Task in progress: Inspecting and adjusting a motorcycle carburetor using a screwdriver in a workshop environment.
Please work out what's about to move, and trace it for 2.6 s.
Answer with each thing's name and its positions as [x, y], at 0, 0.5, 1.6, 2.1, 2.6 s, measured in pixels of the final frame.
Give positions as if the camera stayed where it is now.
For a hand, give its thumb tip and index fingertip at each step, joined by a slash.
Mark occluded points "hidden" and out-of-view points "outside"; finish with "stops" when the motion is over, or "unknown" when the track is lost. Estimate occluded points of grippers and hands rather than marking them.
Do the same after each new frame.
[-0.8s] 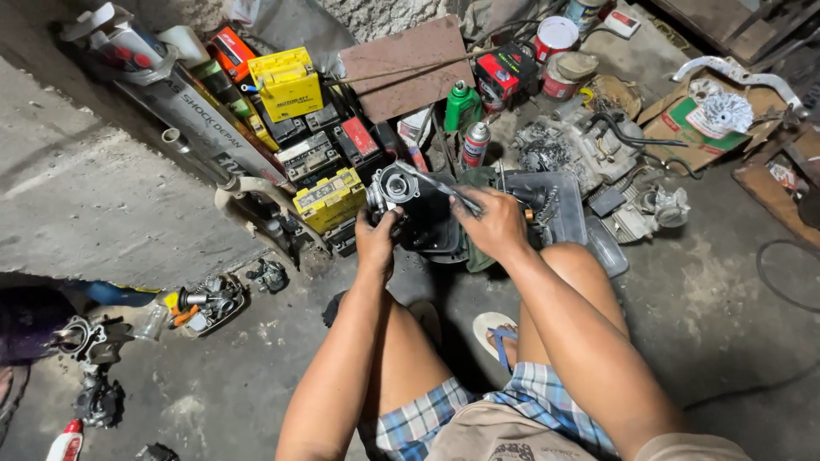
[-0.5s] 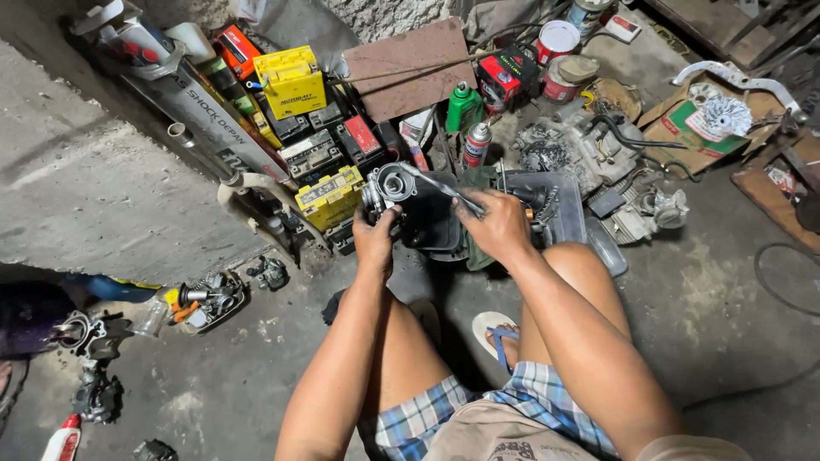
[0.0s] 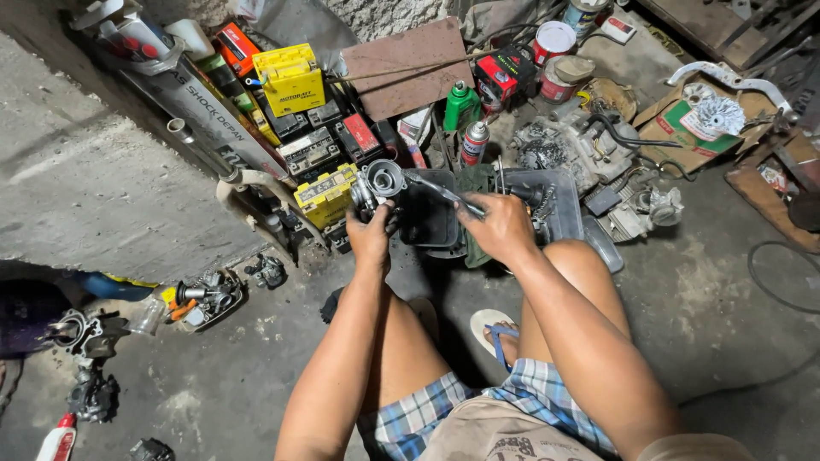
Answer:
silver metal carburetor: [378, 184] [376, 186] [388, 190] [408, 190] [402, 182]
left hand: [393, 197]/[368, 197] [390, 199]/[366, 199] [391, 210]/[369, 204] [415, 206]/[389, 194] [410, 202]/[388, 191]
right hand: [461, 207]/[463, 200] [464, 209]/[464, 201] [458, 207]/[457, 200] [460, 214]/[459, 204] [460, 224]/[462, 208]

